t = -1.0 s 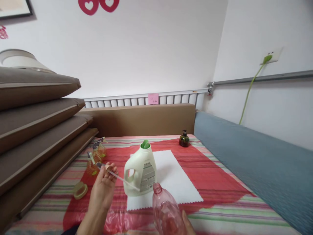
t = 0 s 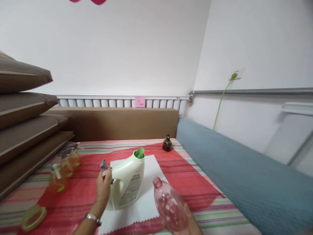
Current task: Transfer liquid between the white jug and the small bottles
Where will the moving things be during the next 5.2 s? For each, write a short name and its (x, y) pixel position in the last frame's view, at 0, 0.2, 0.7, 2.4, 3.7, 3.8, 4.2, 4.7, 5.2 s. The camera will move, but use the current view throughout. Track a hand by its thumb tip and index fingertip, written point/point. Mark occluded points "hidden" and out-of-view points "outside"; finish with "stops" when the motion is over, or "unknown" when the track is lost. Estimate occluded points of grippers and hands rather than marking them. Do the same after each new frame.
white detergent jug: (127, 181) (136, 179) (145, 177) (143, 178) (124, 178) stops
clear pink bottle: hidden (187, 180) (194, 171) (163, 152) (139, 218) (135, 225) (128, 228) (130, 228) (121, 217)
gray spray head with tube: (105, 168) (118, 162) (132, 157) (127, 160) (65, 176) (58, 180) (55, 181) (35, 186) (82, 195)
left hand: (112, 169)/(114, 172) (124, 164)/(123, 164) (137, 160)/(134, 160) (131, 162)/(131, 163) (76, 172)/(78, 171) (69, 175)/(70, 173) (67, 180)/(70, 176) (49, 182)/(54, 177) (95, 193)/(101, 185)

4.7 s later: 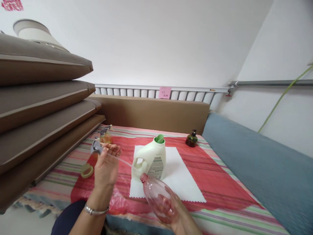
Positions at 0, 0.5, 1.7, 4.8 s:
clear pink bottle: (159, 198) (155, 187) (153, 196) hidden
gray spray head with tube: (98, 148) (127, 162) (128, 161) (126, 173)
left hand: (106, 147)/(107, 144) (137, 163)/(139, 159) (132, 164)/(139, 167) (126, 180)/(125, 168)
right hand: (173, 193)/(168, 187) (167, 185)/(165, 175) (160, 227)/(166, 183) (133, 170)/(132, 164)

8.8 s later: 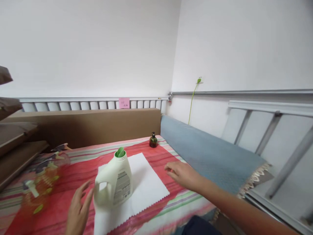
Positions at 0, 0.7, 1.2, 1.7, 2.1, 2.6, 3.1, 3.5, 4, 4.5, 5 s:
white detergent jug: (114, 181) (124, 170) (122, 169) (120, 169) (123, 170) (131, 165) stops
dark green bottle: (153, 142) (153, 142) (154, 142) (153, 143) (151, 183) (146, 193) (148, 198) (141, 189) (140, 194) (142, 191) (142, 191)
black pump with tube: (154, 134) (154, 134) (155, 134) (157, 135) (156, 163) (150, 176) (146, 185) (129, 173) (136, 168) (135, 169) (137, 166)
left hand: (94, 190)/(91, 182) (103, 165)/(104, 168) unknown
right hand: (169, 172)/(165, 174) (163, 161)/(164, 163) (155, 137)/(156, 136) (153, 138)/(155, 137) (153, 170)/(150, 167) (147, 185)/(143, 180) (145, 192)/(143, 183) (152, 176)/(145, 174) (150, 178)/(139, 183) (152, 178)/(143, 177) (151, 179)/(142, 178)

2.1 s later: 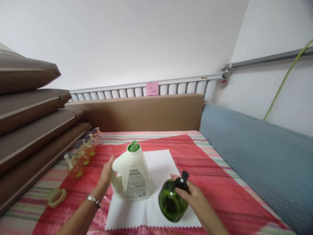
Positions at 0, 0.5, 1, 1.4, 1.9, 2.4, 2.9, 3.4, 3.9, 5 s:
dark green bottle: (173, 201) (165, 209) (165, 219) (156, 205) (155, 211) (158, 208) (158, 207) (156, 207) (155, 206) (159, 203)
black pump with tube: (183, 180) (171, 194) (162, 208) (139, 183) (145, 186) (145, 184) (146, 184) (142, 183) (141, 184) (90, 175)
left hand: (115, 157)/(119, 166) (115, 177)/(119, 172) (168, 224)/(161, 193) (162, 212)/(144, 174) (154, 193)/(154, 184) (152, 188)/(146, 174) (152, 193)/(151, 176) (152, 193)/(149, 179) (150, 190)/(144, 172) (104, 172)/(102, 164)
right hand: (176, 187)/(172, 178) (165, 202)/(162, 191) (159, 214)/(159, 197) (174, 197)/(164, 186) (169, 198)/(153, 196) (172, 201)/(161, 189) (170, 200)/(159, 189) (169, 200)/(159, 189) (169, 200)/(161, 188) (174, 199)/(162, 188)

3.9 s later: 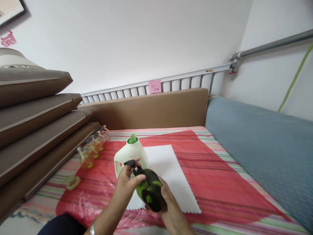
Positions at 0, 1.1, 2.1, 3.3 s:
white detergent jug: (131, 156) (131, 156) (138, 164) (159, 165)
dark green bottle: (151, 190) (154, 188) (172, 172) (210, 146)
black pump with tube: (134, 166) (91, 154) (120, 158) (146, 160)
left hand: (143, 173)/(139, 160) (102, 153)/(101, 148) (123, 152)/(127, 150) (149, 154)/(152, 145)
right hand: (162, 184)/(156, 175) (165, 182)/(158, 175) (184, 170)/(176, 165) (215, 139)/(216, 132)

